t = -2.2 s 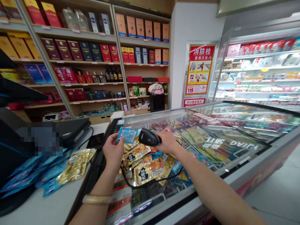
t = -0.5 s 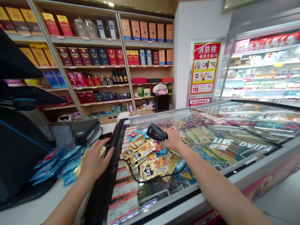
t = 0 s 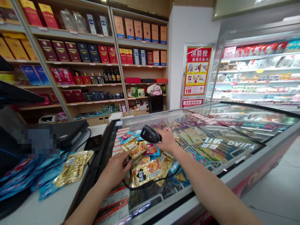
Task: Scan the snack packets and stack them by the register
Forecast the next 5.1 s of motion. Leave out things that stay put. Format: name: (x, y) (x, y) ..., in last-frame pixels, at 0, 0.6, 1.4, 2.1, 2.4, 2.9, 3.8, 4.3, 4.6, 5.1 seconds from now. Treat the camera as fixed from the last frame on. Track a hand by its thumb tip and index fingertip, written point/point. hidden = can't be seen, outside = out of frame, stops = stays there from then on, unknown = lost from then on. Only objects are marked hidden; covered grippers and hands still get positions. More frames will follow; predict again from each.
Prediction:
black barcode scanner: (150, 134) (145, 141) (144, 142) (150, 135) (150, 135) (157, 129) (144, 142) (145, 142) (145, 141) (153, 133)
gold snack packet: (136, 152) (119, 145) (120, 146) (62, 173) (63, 177) (52, 185) stops
gold snack packet: hidden hidden hidden (134, 154) (134, 154) (137, 150) (121, 142) (123, 143) (122, 142) (76, 163)
left hand: (130, 161)/(133, 153) (115, 152)/(117, 150) (115, 152)/(117, 149) (52, 188)/(59, 184) (60, 185)/(63, 179) (133, 159)/(132, 154) (117, 146)/(120, 148) (118, 146)/(121, 149) (117, 146)/(122, 146) (72, 165)/(77, 156)
right hand: (153, 142)/(153, 137) (149, 150)/(149, 144) (147, 152)/(149, 146) (153, 144)/(153, 139) (153, 143)/(154, 138) (160, 136)/(160, 133) (148, 151)/(150, 145) (147, 151)/(150, 145) (149, 151)/(150, 145) (156, 140)/(156, 136)

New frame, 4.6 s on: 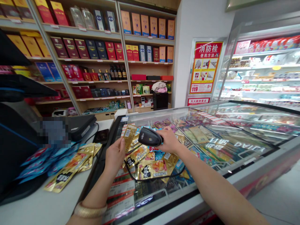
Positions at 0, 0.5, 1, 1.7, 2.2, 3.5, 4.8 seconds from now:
black barcode scanner: (150, 137) (158, 129) (162, 126) (160, 127) (157, 130) (154, 134) (160, 128)
gold snack packet: (128, 136) (87, 153) (80, 158) (69, 172) (69, 172) (69, 172) hidden
gold snack packet: hidden (134, 140) (134, 140) (135, 140) (120, 128) (124, 127) (74, 161)
left hand: (124, 140)/(128, 140) (82, 155)/(87, 147) (84, 158)/(84, 152) (131, 143)/(128, 144) (115, 133)/(111, 136) (118, 133)/(114, 135) (74, 159)/(66, 156)
right hand: (154, 146)/(155, 140) (161, 136)/(161, 133) (164, 134)/(164, 129) (163, 135)/(163, 130) (160, 139)/(159, 135) (158, 142)/(157, 138) (164, 135)/(163, 131)

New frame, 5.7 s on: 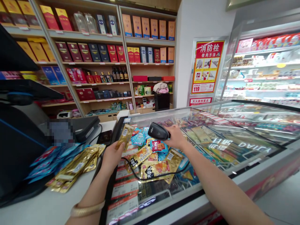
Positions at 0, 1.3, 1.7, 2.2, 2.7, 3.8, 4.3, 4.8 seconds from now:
black barcode scanner: (158, 131) (156, 135) (162, 129) (161, 128) (161, 127) (152, 139) (154, 135) (165, 124)
gold snack packet: (125, 136) (122, 136) (84, 158) (77, 167) (77, 167) (77, 167) (77, 167) hidden
gold snack packet: (139, 157) (139, 157) (139, 157) (139, 157) (139, 149) (125, 139) (126, 134) (86, 156)
left hand: (125, 143)/(126, 144) (120, 143)/(120, 139) (74, 161)/(80, 153) (121, 154)/(120, 149) (138, 156)/(138, 145) (119, 139)/(128, 138) (123, 139)/(126, 139) (85, 157)/(81, 156)
right hand: (162, 139)/(162, 135) (159, 143)/(159, 139) (163, 136)/(163, 133) (163, 136)/(164, 133) (165, 134)/(165, 132) (153, 149)/(157, 143) (157, 145)/(157, 139) (167, 131)/(168, 128)

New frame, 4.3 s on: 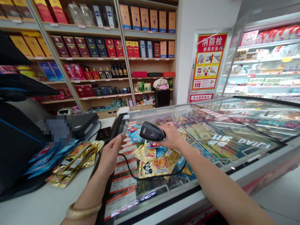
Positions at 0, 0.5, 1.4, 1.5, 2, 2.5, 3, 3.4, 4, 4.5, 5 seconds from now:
black barcode scanner: (152, 132) (164, 120) (163, 120) (163, 120) (158, 127) (154, 132) (158, 128) (161, 126) (162, 123) (161, 123) (159, 126)
gold snack packet: (124, 131) (84, 153) (75, 156) (75, 156) (75, 156) (75, 156) (75, 156) hidden hidden hidden hidden
blue snack packet: (156, 144) (156, 144) (158, 142) (158, 142) (134, 132) (133, 132) (128, 130) (58, 148) (75, 150) (71, 151) (71, 151)
left hand: (121, 136)/(124, 136) (83, 154)/(79, 153) (155, 148)/(156, 137) (155, 148)/(158, 140) (132, 134)/(128, 130) (130, 132)/(127, 130) (128, 134)/(125, 133) (75, 148)/(73, 147) (79, 155)/(76, 150) (130, 137)/(126, 135) (131, 137)/(126, 133)
right hand: (155, 141)/(155, 135) (166, 128)/(167, 125) (167, 128)/(166, 124) (166, 128)/(166, 124) (161, 135)/(161, 129) (157, 140)/(158, 134) (162, 136)/(161, 132) (164, 133)/(163, 129) (165, 130)/(165, 127) (164, 131)/(165, 128) (162, 133)/(161, 128)

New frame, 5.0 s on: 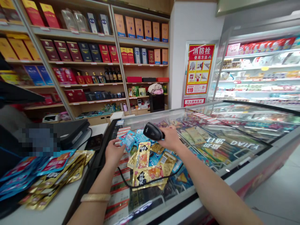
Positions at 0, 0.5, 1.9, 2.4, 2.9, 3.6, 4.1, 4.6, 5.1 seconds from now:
black barcode scanner: (153, 132) (148, 140) (149, 138) (154, 132) (154, 131) (147, 139) (144, 145) (146, 143) (151, 136)
blue snack packet: (127, 141) (123, 139) (30, 164) (44, 162) (56, 160) stops
gold snack packet: (142, 156) (142, 156) (142, 156) (142, 156) (143, 152) (114, 142) (113, 141) (112, 142) (63, 157)
left hand: (125, 144)/(120, 140) (116, 139)/(115, 136) (49, 163)/(56, 162) (81, 153)/(81, 147) (146, 159)/(138, 150) (110, 142)/(117, 136) (110, 142)/(118, 134) (108, 141)/(118, 136) (74, 157)/(71, 151)
right hand: (157, 140)/(156, 134) (151, 148)/(152, 143) (153, 146)/(152, 140) (157, 140)/(157, 136) (157, 139)/(158, 135) (151, 148)/(152, 143) (148, 154)/(150, 149) (149, 152)/(149, 147) (154, 145)/(152, 139)

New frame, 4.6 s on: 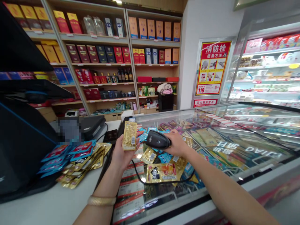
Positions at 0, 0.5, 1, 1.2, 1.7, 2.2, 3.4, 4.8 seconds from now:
black barcode scanner: (158, 140) (163, 134) (163, 133) (164, 133) (163, 132) (162, 133) (160, 136) (160, 139)
gold snack packet: (130, 136) (91, 145) (65, 191) (65, 196) (55, 209) stops
gold snack packet: (149, 156) (149, 156) (149, 156) (149, 156) (149, 156) (150, 154) (127, 136) (63, 187)
left hand: (125, 136)/(132, 132) (97, 147)/(94, 142) (64, 196)/(73, 177) (62, 198)/(73, 185) (108, 160)/(107, 155) (149, 155)/(142, 157) (130, 141)/(125, 142) (48, 195)/(60, 185)
right hand: (161, 149)/(161, 144) (166, 142)/(164, 137) (167, 141)/(165, 136) (167, 141)/(166, 136) (166, 140)/(166, 135) (165, 141)/(164, 136) (163, 145)/(163, 140) (164, 147)/(162, 143)

